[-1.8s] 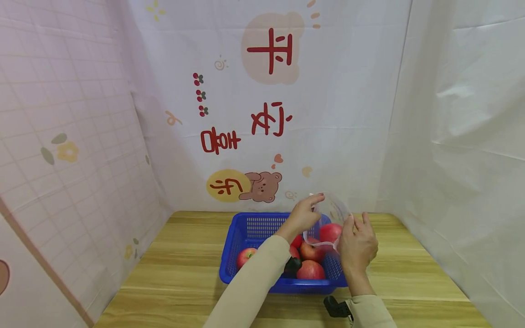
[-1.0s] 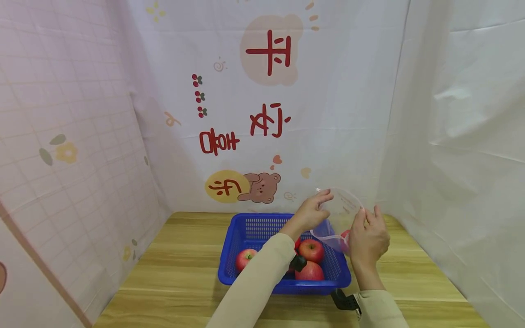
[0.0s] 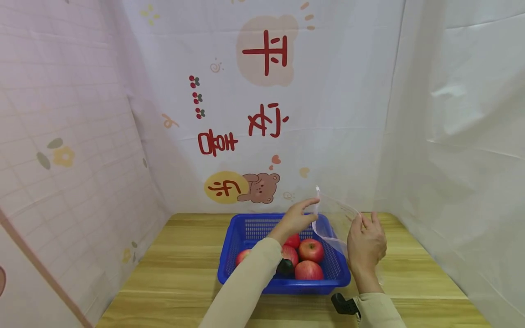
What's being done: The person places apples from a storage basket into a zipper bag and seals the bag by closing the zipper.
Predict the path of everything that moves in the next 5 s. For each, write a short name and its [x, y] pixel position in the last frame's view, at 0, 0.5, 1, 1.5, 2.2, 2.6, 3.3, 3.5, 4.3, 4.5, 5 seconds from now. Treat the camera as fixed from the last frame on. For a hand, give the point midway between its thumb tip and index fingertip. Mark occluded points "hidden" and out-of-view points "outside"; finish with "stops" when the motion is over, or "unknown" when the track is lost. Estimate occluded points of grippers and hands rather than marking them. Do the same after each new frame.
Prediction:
left hand: [320, 208] [308, 210] [293, 215] [278, 223] [267, 228] [261, 234] [257, 247] [256, 250] [253, 261] stops
right hand: [363, 215] [361, 215] [361, 216] [359, 215] [355, 228] [355, 238] [359, 228] [359, 226] [363, 222] stops

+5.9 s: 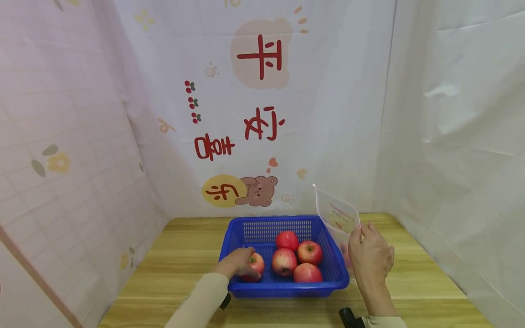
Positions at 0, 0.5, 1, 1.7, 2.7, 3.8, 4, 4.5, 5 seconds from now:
red-yellow apple: [253, 267] [255, 266] [258, 260] [257, 247] [274, 221] [303, 197] [311, 195] [323, 201] [326, 209]
left hand: [257, 266] [260, 266] [262, 257] [260, 244] [276, 214] [306, 190] [314, 189] [324, 195] [330, 205]

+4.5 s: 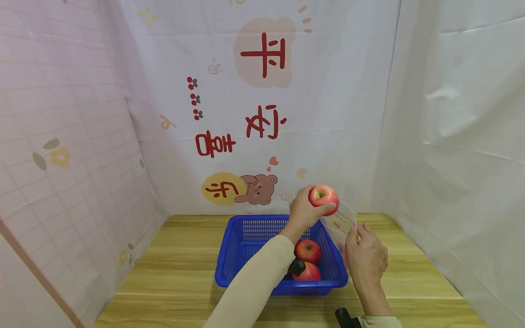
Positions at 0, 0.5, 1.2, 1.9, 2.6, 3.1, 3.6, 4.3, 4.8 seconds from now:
clear zipper bag: [340, 230] [339, 231] [339, 234] [339, 230] [336, 239] [342, 253] [342, 254] [347, 248] [350, 235]
red-yellow apple: [324, 200] [327, 208] [332, 213] [346, 245] [346, 256] [353, 278] [354, 279] [359, 276] [345, 245]
left hand: [325, 194] [330, 205] [337, 210] [321, 203] [291, 206] [278, 211] [281, 216] [313, 226] [320, 209]
right hand: [358, 226] [357, 226] [357, 226] [361, 228] [360, 230] [363, 232] [364, 233] [369, 227] [377, 235]

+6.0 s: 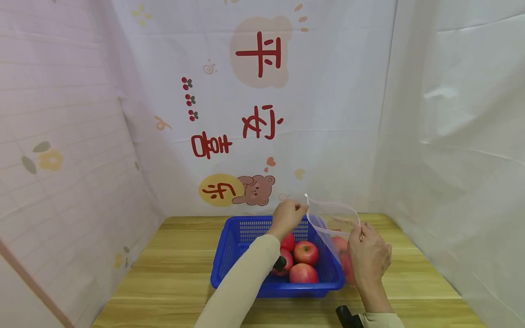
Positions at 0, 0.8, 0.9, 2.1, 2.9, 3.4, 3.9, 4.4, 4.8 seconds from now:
left hand: [307, 212] [285, 219] [283, 220] [279, 232] [282, 235] [278, 244] [280, 255] [281, 262] [281, 262]

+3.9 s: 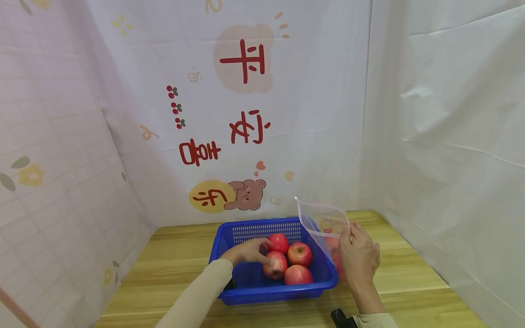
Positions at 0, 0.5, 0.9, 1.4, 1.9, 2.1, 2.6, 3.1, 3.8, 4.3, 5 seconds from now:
red-yellow streaked apple: [275, 265] [275, 265] [275, 266] [275, 267] [275, 265] [274, 261] [275, 242] [272, 220] [284, 206] [305, 211] [319, 221]
left hand: [273, 258] [275, 264] [274, 265] [275, 266] [276, 263] [275, 258] [274, 237] [270, 217] [283, 202] [306, 206] [322, 218]

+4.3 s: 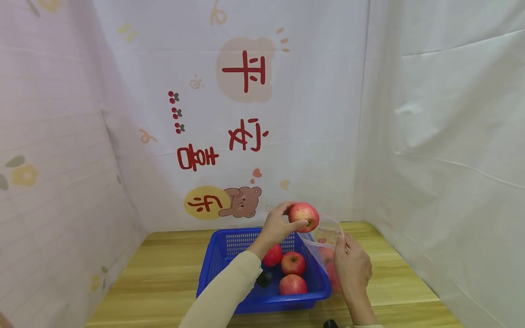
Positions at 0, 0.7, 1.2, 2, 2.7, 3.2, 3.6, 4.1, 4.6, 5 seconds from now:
red-yellow streaked apple: [304, 218] [317, 228] [322, 234] [329, 252] [329, 251] [330, 250] stops
left hand: [304, 213] [318, 225] [326, 231] [317, 225] [303, 216] [290, 214] [281, 219] [274, 227] [273, 230] [274, 237]

